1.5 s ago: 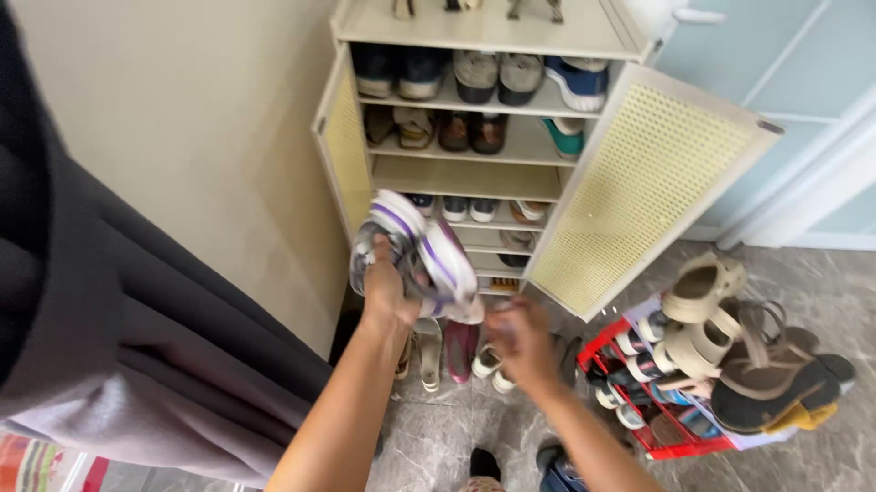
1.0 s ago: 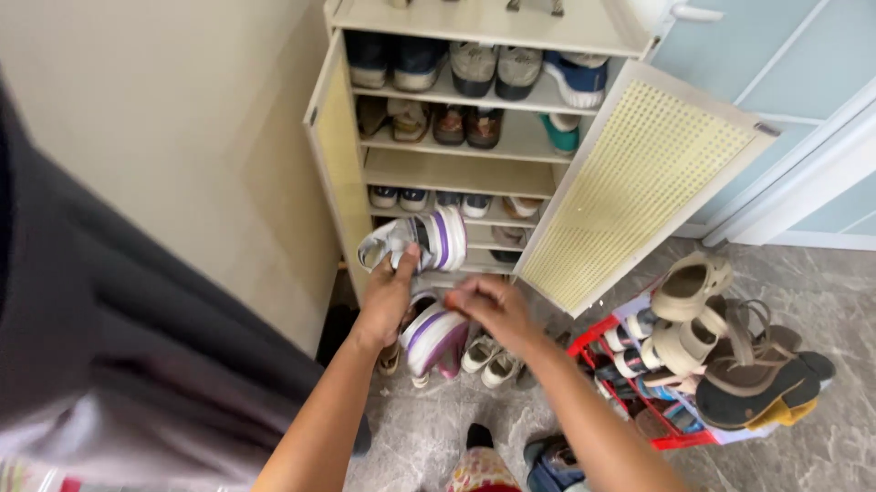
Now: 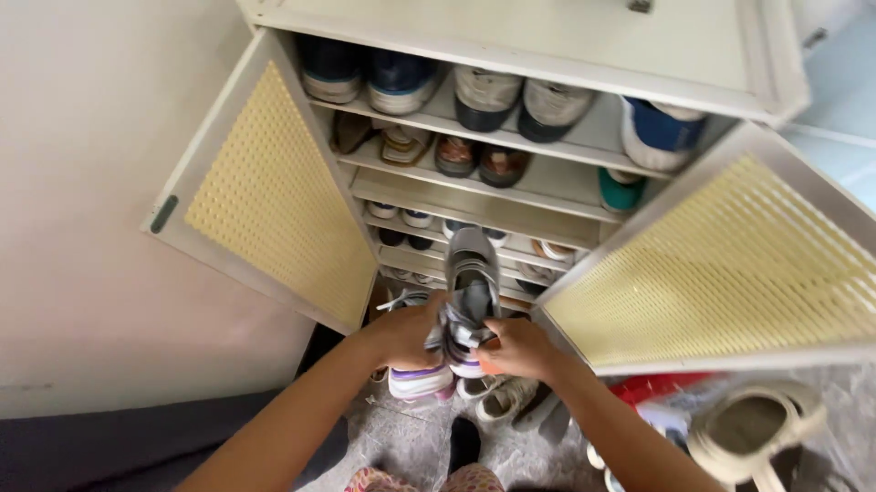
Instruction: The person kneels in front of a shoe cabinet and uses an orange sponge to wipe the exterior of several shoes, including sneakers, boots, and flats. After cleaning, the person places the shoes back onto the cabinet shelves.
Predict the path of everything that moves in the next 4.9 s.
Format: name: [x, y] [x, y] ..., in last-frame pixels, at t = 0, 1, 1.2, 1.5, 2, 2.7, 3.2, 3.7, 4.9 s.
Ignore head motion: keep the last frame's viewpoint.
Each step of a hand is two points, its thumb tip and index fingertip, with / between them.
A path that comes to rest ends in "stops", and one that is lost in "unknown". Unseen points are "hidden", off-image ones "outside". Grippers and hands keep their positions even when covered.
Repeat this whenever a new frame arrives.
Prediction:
white and purple sneaker: [471, 298] [403, 194] [398, 189] [401, 189] [414, 176] stops
white and purple sneaker: [416, 362] [357, 173] [355, 168] [361, 168] [370, 168] stops
round orange sponge: [490, 358] [416, 216] hidden hidden hidden [417, 220] [429, 303] [396, 404] [401, 340]
left hand: [434, 361]/[443, 303] [365, 194]/[368, 186] [371, 175]/[372, 167] [375, 165]/[377, 151] [383, 209]/[376, 186] [398, 238]/[396, 217] [365, 335]/[368, 325] [341, 415]/[345, 408] [385, 352]/[358, 332]
right hand: [474, 355]/[483, 338] [408, 210]/[419, 201] [403, 197]/[417, 187] [409, 195]/[421, 203] [399, 189]/[415, 196] [412, 209]/[413, 210] [440, 279]/[427, 286] [411, 386]/[399, 386] [409, 328]/[403, 329]

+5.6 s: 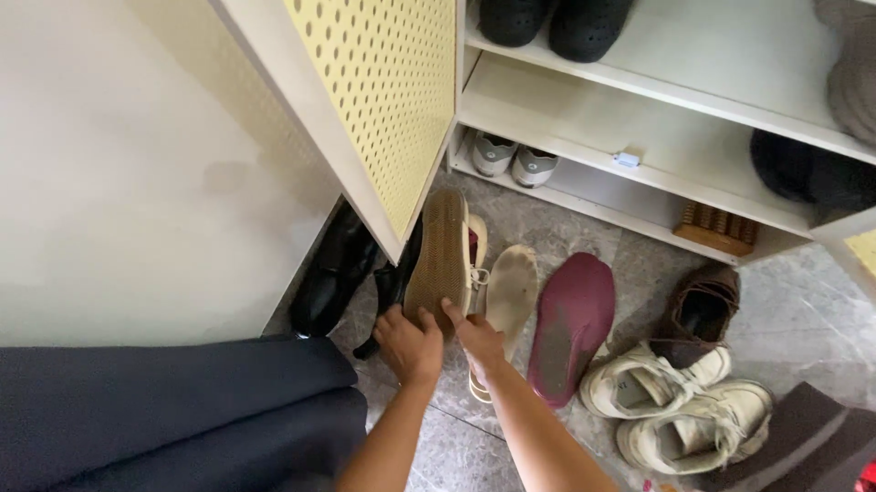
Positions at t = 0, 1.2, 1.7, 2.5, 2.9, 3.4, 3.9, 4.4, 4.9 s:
round orange sponge: hidden [531, 372] outside hidden hidden hidden outside outside outside
pair of cream and maroon sneakers with brown soles: [446, 260] [483, 297] [699, 194] outside outside outside outside outside outside
left hand: [425, 312]/[401, 311] [462, 300]/[484, 307] [810, 218]/[737, 230] unknown
right hand: [450, 308]/[460, 323] [509, 307]/[494, 308] outside unknown

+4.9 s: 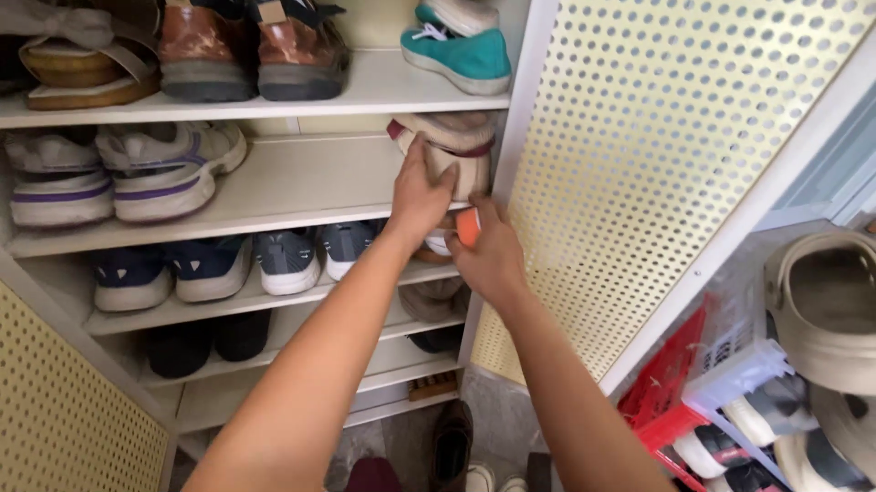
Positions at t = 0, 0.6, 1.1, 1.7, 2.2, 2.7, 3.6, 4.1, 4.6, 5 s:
round orange sponge: [468, 225] [369, 466] outside outside outside [439, 450] [527, 466] [498, 445] [485, 416] [477, 396]
pair of cream and maroon sneakers with brown soles: [448, 153] hidden hidden hidden hidden [459, 190] stops
pair of beige insoles: outside outside outside outside [325, 479] [406, 398] [491, 418] [476, 394] [463, 357] [463, 311]
left hand: [455, 167]/[419, 133] [327, 466]/[336, 452] outside outside outside [410, 410]/[384, 396] [452, 331]/[453, 318] [435, 330]/[454, 314] [412, 345]/[438, 321] [441, 369]/[435, 343]
right hand: [454, 236]/[478, 195] [351, 472]/[356, 448] outside outside [372, 484]/[377, 487] [419, 444]/[420, 412] [501, 473]/[514, 473] [476, 447]/[497, 445] [455, 401]/[478, 400] [451, 331]/[476, 321]

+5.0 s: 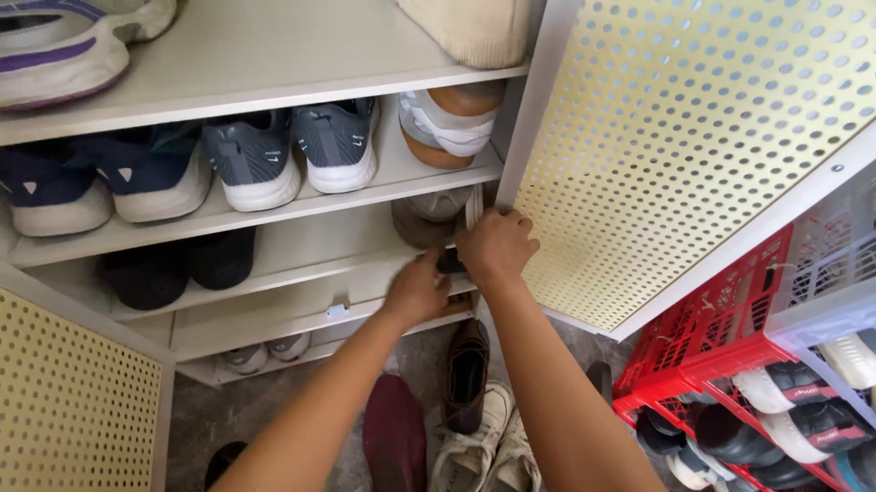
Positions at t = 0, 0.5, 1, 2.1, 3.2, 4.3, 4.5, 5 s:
round orange sponge: [487, 308] [477, 286] [480, 260] [426, 389] [489, 427] [569, 373] [547, 359] hidden
pair of beige insoles: [474, 212] [470, 228] [476, 206] [484, 196] [484, 196] [484, 196] [484, 196] hidden
pair of maroon insoles: [394, 435] [394, 435] [394, 435] [398, 437] [415, 376] [506, 307] [500, 292] [472, 251]
left hand: [447, 279]/[441, 251] [451, 264]/[461, 260] [464, 227]/[472, 222] [419, 443]/[362, 433] [386, 359]/[409, 357] [469, 272]/[470, 232] [456, 271]/[469, 231] [432, 262]/[447, 227]
right hand: [459, 235]/[489, 224] [462, 275]/[475, 275] [471, 257]/[475, 225] [413, 391]/[413, 389] [438, 379]/[450, 414] [549, 378]/[562, 361] [532, 362]/[552, 347] [484, 293]/[505, 283]

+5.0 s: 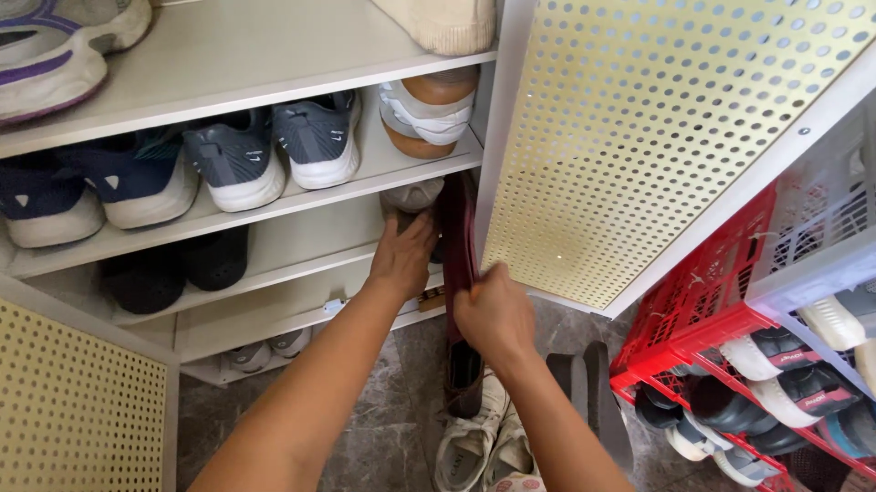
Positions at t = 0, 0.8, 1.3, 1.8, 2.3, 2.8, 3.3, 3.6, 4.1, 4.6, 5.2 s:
round orange sponge: hidden hidden hidden hidden [315, 401] [226, 489] outside [269, 463] [364, 357] hidden hidden
pair of maroon insoles: [460, 253] [449, 211] [455, 200] [450, 213] [454, 205] stops
black leather loafer: outside outside outside outside outside outside outside outside [308, 412] [347, 389] [257, 436]
left hand: [421, 265]/[435, 230] [437, 255]/[446, 245] [437, 236]/[447, 219] [418, 280]/[427, 274] [294, 408]/[300, 400] outside outside outside [296, 411]/[324, 401] [344, 362]/[366, 360] [390, 394]/[376, 358]
right hand: [468, 293]/[489, 282] [446, 244]/[466, 248] [449, 224]/[460, 229] [446, 224]/[459, 225] [308, 360]/[297, 381] [212, 447]/[215, 469] [216, 459]/[220, 475] [261, 421]/[257, 443] [353, 344]/[363, 322] [370, 327]/[367, 289] [313, 379]/[290, 345]

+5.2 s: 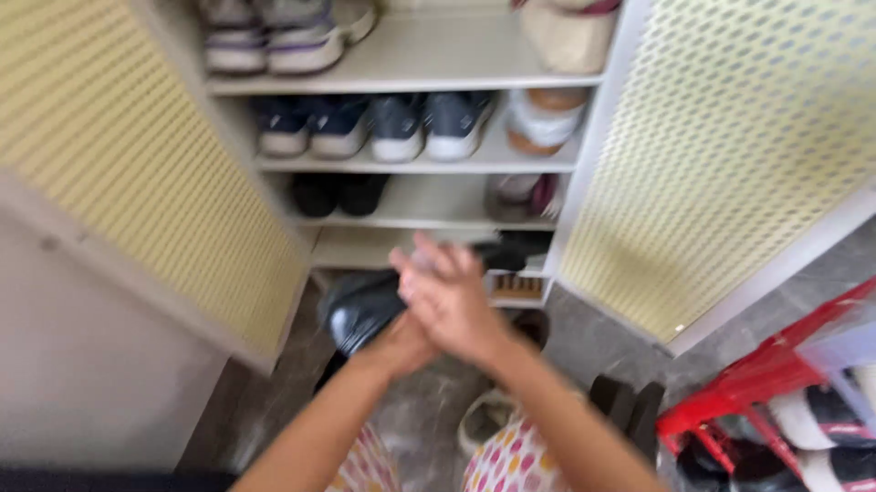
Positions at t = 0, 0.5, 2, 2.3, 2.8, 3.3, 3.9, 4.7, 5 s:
round orange sponge: hidden hidden [422, 378] [436, 360] [425, 424] hidden hidden hidden hidden
black leather loafer: [383, 298] [343, 309] [354, 299] [388, 359] [361, 334] [345, 328] [355, 278] [340, 261] [344, 253]
left hand: [460, 327]/[456, 304] [388, 313]/[367, 307] [332, 308]/[352, 288] [380, 340]/[407, 346] [354, 319]/[366, 330] [357, 312]/[370, 325] [336, 327]/[338, 319] [349, 434]/[324, 398] [350, 420]/[331, 389]
right hand: [413, 298]/[405, 268] [410, 248]/[400, 230] [446, 353]/[422, 343] [446, 332]/[422, 338] [376, 386]/[394, 399] [363, 385]/[381, 408] [380, 288]/[392, 294] [343, 277]/[346, 254] [344, 283]/[367, 271]

